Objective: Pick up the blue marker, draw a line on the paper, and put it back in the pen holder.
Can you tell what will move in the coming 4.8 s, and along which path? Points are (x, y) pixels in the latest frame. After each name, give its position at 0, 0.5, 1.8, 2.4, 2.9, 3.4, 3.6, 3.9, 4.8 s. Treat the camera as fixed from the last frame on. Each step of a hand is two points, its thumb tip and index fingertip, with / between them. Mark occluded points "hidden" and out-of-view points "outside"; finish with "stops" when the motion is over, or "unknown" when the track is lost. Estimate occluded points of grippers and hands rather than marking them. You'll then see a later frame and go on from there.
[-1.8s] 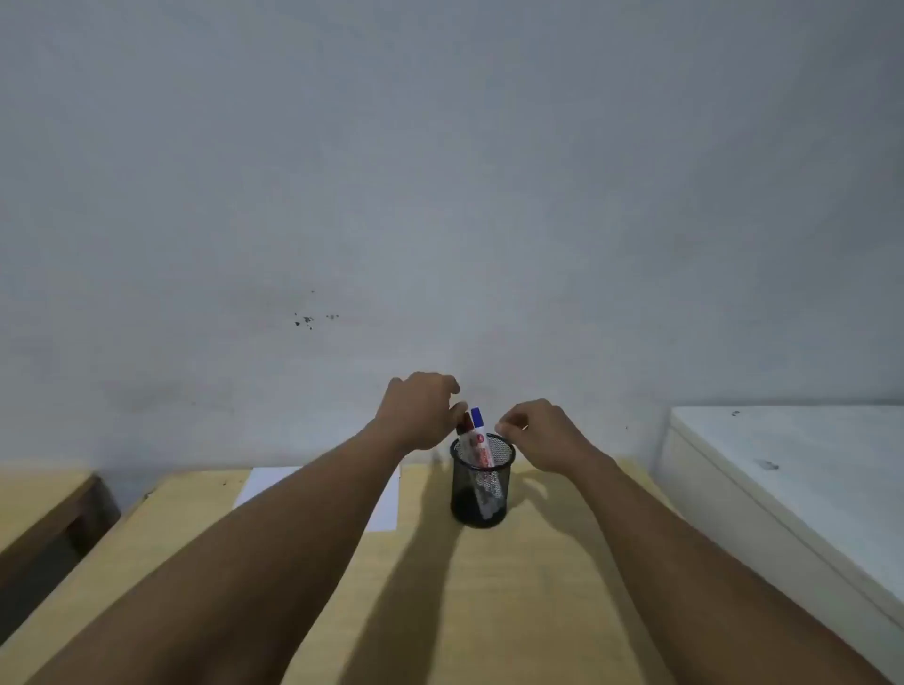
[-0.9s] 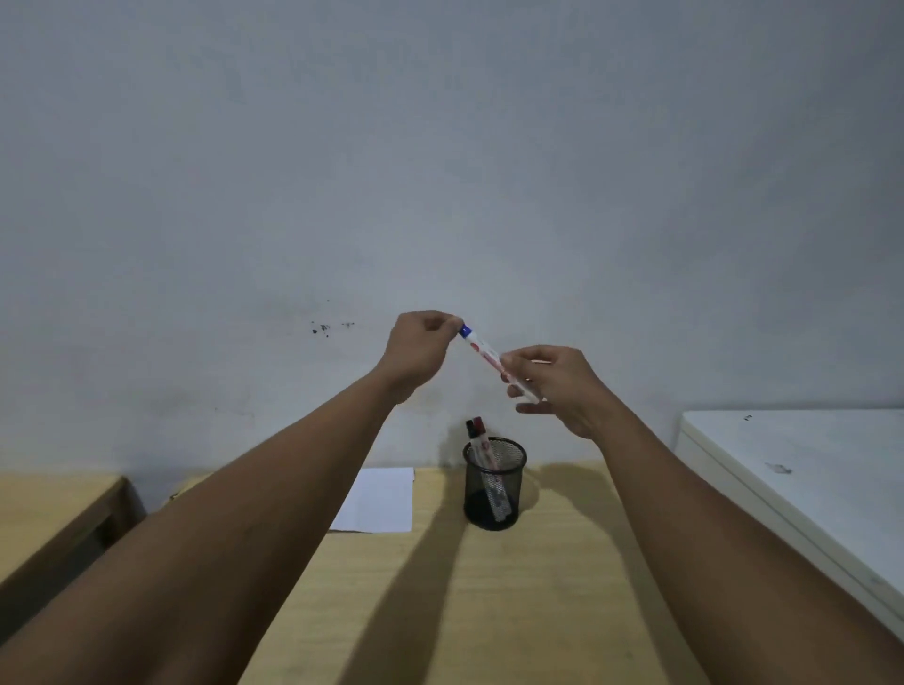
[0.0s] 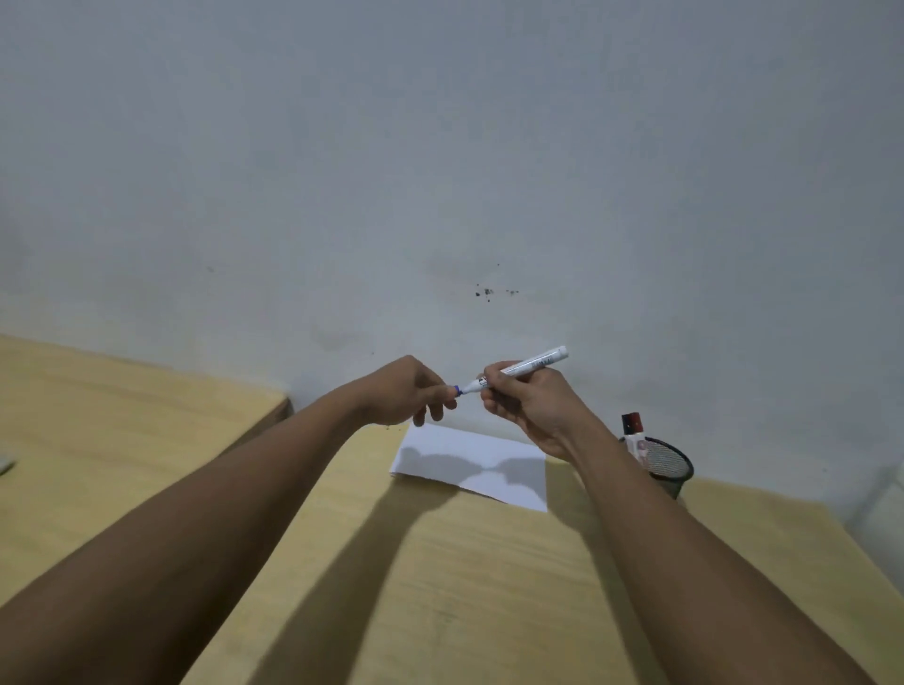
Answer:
blue marker: (508, 371) (462, 399) (445, 409) (484, 379) (661, 344) (778, 331) (761, 336) (712, 369) (661, 446)
red marker: (641, 449) (641, 449) (641, 449) (641, 449) (641, 449) (641, 449) (641, 449) (641, 449) (648, 471)
blue marker cap: (455, 390) (409, 455) (410, 454) (410, 456) (552, 350) (673, 340) (701, 325) (681, 338) (663, 409)
left hand: (454, 389)/(450, 410) (415, 453)/(410, 459) (413, 451)/(411, 454) (416, 454)/(416, 457) (559, 355)/(558, 346) (680, 341)/(672, 325) (729, 330)/(702, 316) (712, 347)/(681, 348) (640, 419)/(639, 417)
right hand: (487, 376)/(483, 379) (435, 402)/(439, 408) (416, 418)/(422, 424) (454, 380)/(450, 388) (614, 338)/(601, 345) (727, 314)/(702, 343) (742, 311)/(741, 332) (703, 368)/(699, 362) (658, 430)/(657, 395)

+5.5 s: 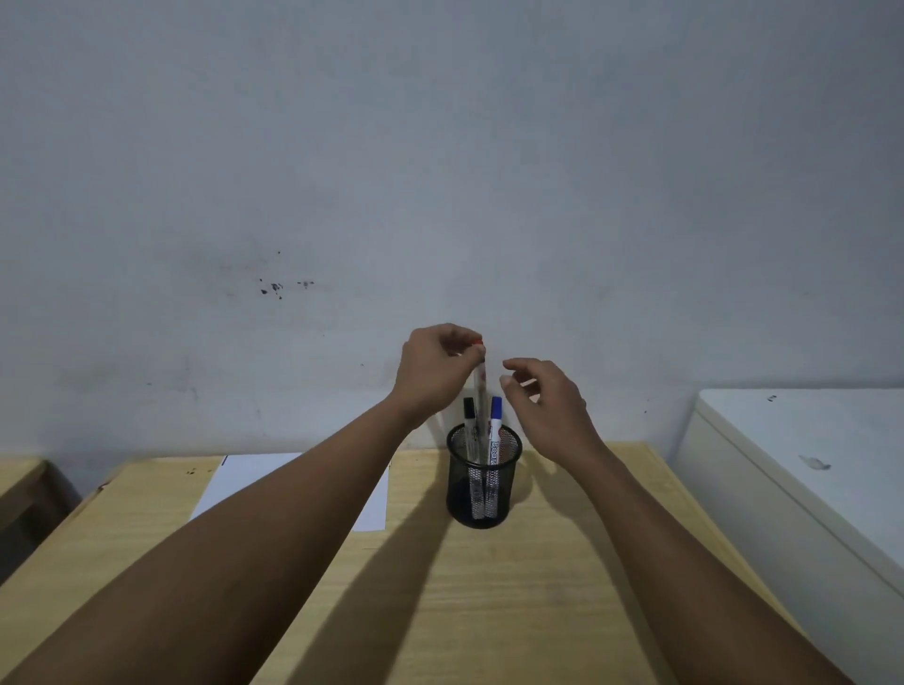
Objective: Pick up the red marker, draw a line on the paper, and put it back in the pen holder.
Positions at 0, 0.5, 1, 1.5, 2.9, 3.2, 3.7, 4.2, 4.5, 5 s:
red marker: (482, 395) (509, 281) (456, 289) (346, 323) (258, 425) (256, 427) (257, 428) (257, 425) (268, 391) (386, 303)
red marker cap: (479, 343) (441, 283) (371, 308) (277, 350) (222, 508) (221, 506) (223, 507) (227, 507) (215, 505) (301, 326)
left hand: (481, 346)/(482, 340) (440, 280)/(428, 279) (368, 322)/(375, 301) (273, 353)/(282, 354) (217, 503)/(215, 503) (218, 501)/(214, 508) (217, 502)/(215, 505) (218, 503)/(219, 502) (215, 501)/(218, 504) (303, 325)/(307, 323)
right hand: (502, 374)/(500, 363) (533, 278)/(529, 287) (415, 275)/(406, 292) (321, 319)/(309, 329) (229, 440)/(241, 456) (232, 441)/(241, 456) (231, 445)/(243, 457) (233, 441)/(241, 450) (250, 396)/(252, 407) (364, 292)/(363, 306)

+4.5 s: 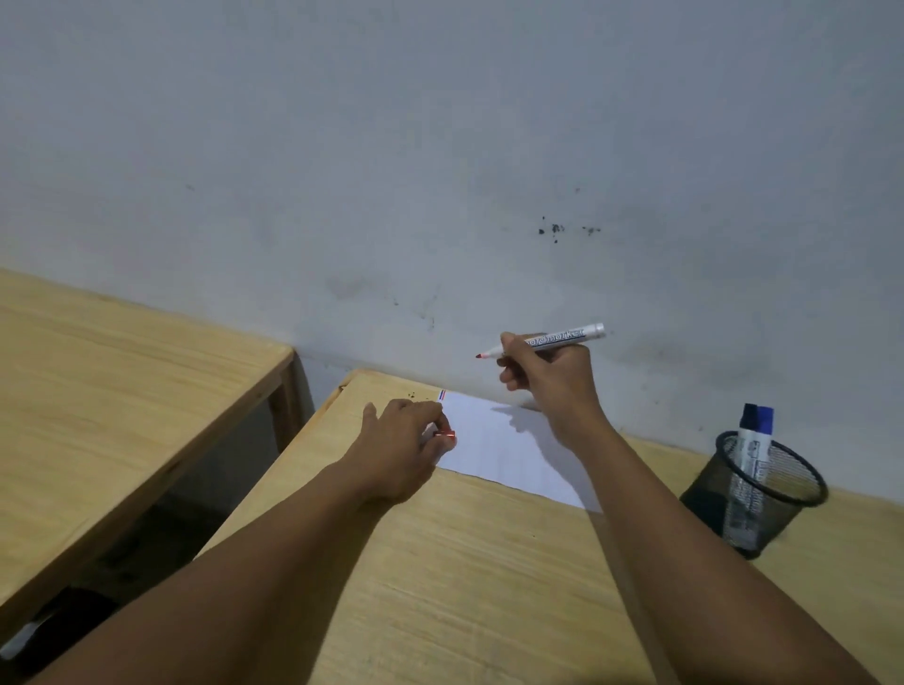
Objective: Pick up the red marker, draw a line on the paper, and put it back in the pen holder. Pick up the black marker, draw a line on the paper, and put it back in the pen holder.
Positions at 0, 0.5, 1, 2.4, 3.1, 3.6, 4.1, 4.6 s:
red marker: (544, 342) (887, 274) outside (773, 457) (766, 468) stops
black marker: (740, 473) (740, 473) (740, 473) (738, 462) (878, 305) outside outside (637, 332)
red marker cap: (446, 435) (696, 283) outside (789, 408) (771, 414) stops
black marker cap: (749, 417) (749, 417) (749, 417) (752, 406) (810, 246) outside (745, 334) (499, 370)
left hand: (451, 432)/(449, 435) (706, 284)/(695, 281) outside (763, 413)/(753, 396) (854, 253)/(814, 249) outside/(899, 295) (761, 320)/(728, 376) (503, 366)/(496, 379)
right hand: (505, 339)/(501, 350) (809, 257)/(790, 275) outside (781, 433)/(786, 392) (896, 338)/(873, 339) outside (815, 318)/(812, 309) (580, 344)/(588, 336)

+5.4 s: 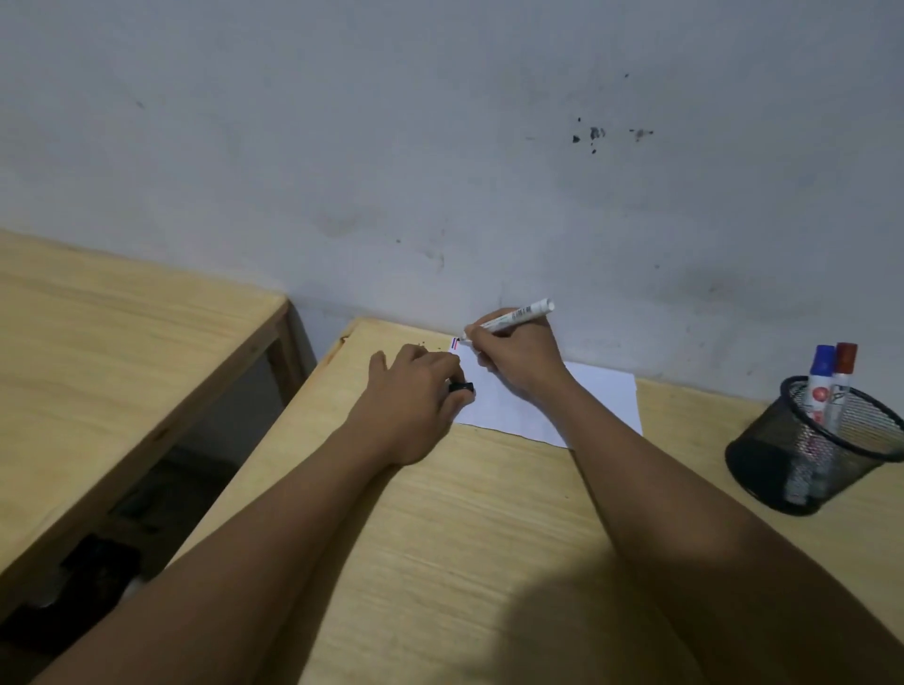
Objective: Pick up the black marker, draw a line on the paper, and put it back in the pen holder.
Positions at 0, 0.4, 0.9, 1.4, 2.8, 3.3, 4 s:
black marker: (508, 321) (508, 321) (509, 320) (514, 320) hidden outside outside
black marker cap: (462, 387) (463, 385) (462, 387) (462, 388) outside outside outside
left hand: (467, 385)/(459, 391) (468, 384)/(460, 388) (468, 385)/(461, 388) (467, 386)/(461, 387) outside unknown

